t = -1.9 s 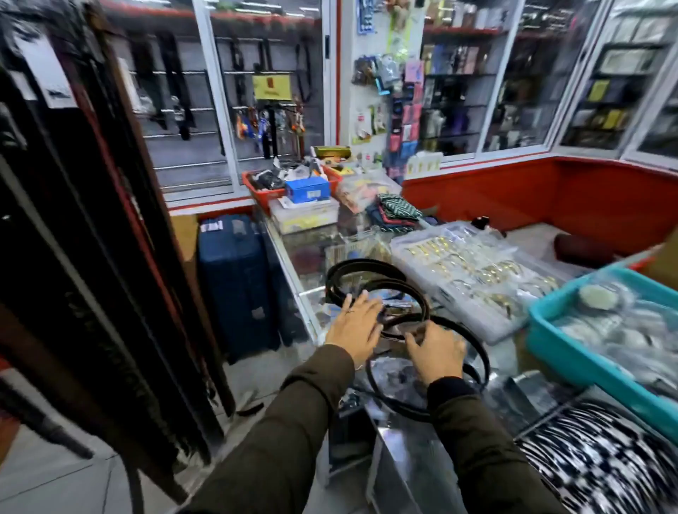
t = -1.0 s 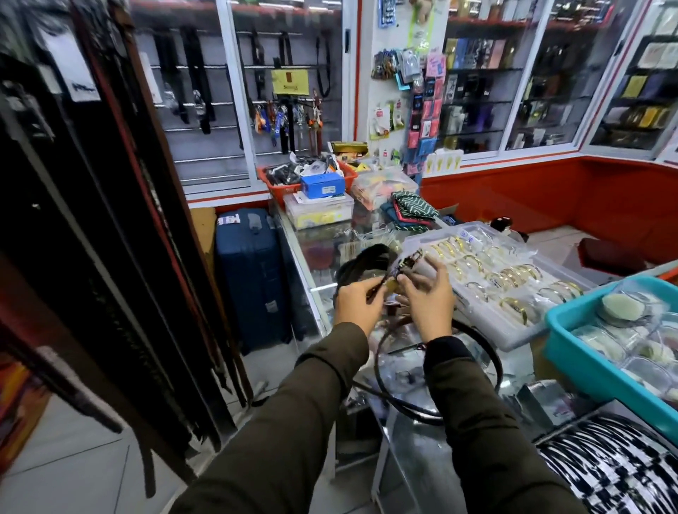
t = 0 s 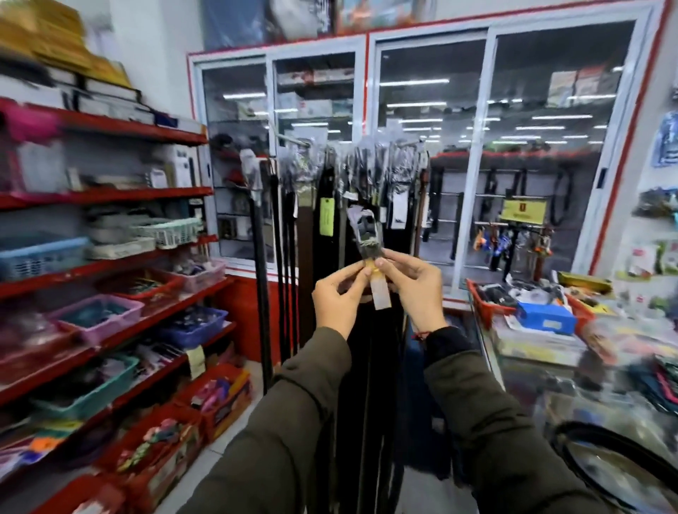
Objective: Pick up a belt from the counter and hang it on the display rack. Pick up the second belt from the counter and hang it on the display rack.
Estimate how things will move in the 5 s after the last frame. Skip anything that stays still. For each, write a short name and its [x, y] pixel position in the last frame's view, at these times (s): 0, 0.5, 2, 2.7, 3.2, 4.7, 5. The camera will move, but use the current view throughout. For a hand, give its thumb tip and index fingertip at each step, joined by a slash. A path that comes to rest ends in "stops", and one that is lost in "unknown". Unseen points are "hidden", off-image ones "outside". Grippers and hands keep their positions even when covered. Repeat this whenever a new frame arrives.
dark belt with silver buckle and yellow tag: [363, 366] [287, 289] [305, 294] stops
black belt with wrapped buckle and barcode tag: outside outside outside outside outside outside [369, 424]
left hand: [366, 271]/[367, 266] [271, 165]/[273, 171] [412, 362]/[408, 327] outside outside [413, 410]/[412, 391] [376, 336]/[377, 319]
right hand: [380, 264]/[381, 254] [286, 166]/[289, 162] [443, 373]/[465, 343] outside outside [436, 397]/[419, 391] [392, 326]/[390, 317]

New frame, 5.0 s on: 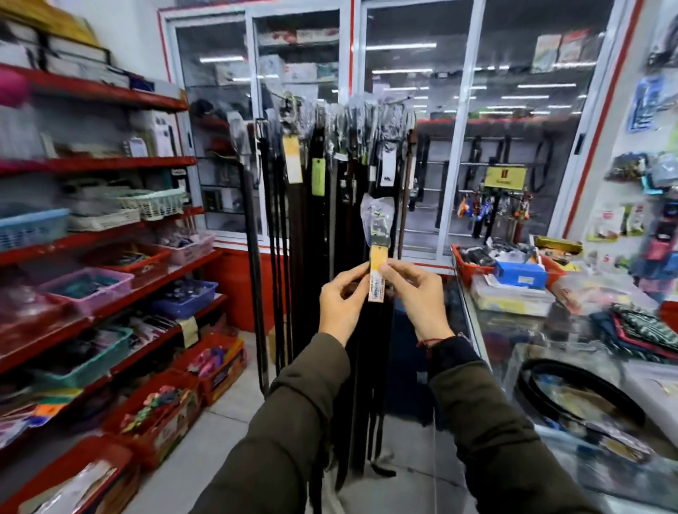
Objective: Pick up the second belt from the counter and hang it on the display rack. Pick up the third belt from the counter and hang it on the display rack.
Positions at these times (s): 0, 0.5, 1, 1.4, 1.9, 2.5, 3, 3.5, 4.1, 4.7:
black belt with wrapped buckle and barcode tag: [363, 355] [310, 265] [284, 240] [288, 254] stops
wide black belt with wrapped buckle: [581, 401] [581, 401] [581, 401] [581, 401] [581, 401] [581, 401] [577, 402] [530, 360] [448, 356] [404, 262]
left hand: [369, 280]/[369, 266] [294, 155]/[294, 150] [265, 123]/[269, 126] [272, 143]/[275, 142] [350, 244]/[343, 211] [521, 356]/[530, 336] [582, 423]/[588, 426] [554, 381]/[556, 378] [452, 310]/[449, 303] [425, 167]/[416, 161]
right hand: [383, 269]/[381, 262] [309, 162]/[309, 157] [282, 132]/[281, 131] [293, 156]/[292, 152] [384, 235]/[390, 220] [578, 383]/[607, 375] [623, 455]/[659, 456] [575, 389]/[568, 393] [473, 311]/[471, 306] [440, 170]/[440, 157]

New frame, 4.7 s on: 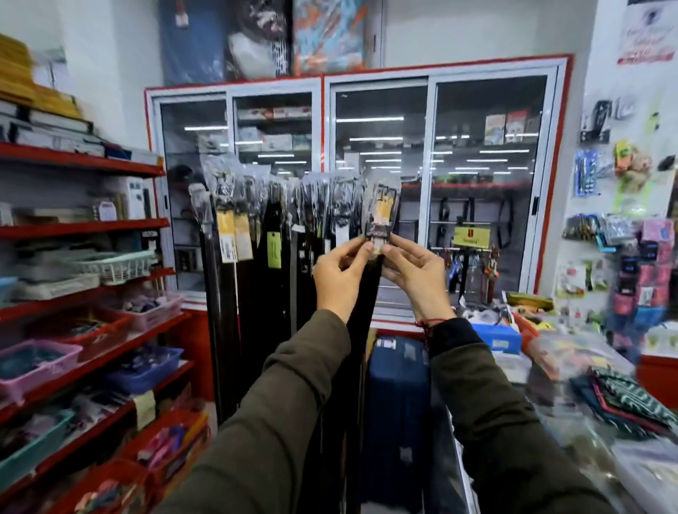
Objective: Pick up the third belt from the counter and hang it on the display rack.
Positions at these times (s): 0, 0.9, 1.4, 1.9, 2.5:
wide black belt with wrapped buckle: [358, 344] [360, 327] [347, 311] stops
left hand: [370, 247]/[363, 240] [349, 223]/[342, 215] [344, 228]/[339, 187] [287, 220]/[276, 180] [230, 227]/[224, 189]
right hand: [386, 250]/[385, 237] [378, 222]/[380, 208] [350, 220]/[358, 183] [313, 218]/[317, 189] [242, 225]/[245, 190]

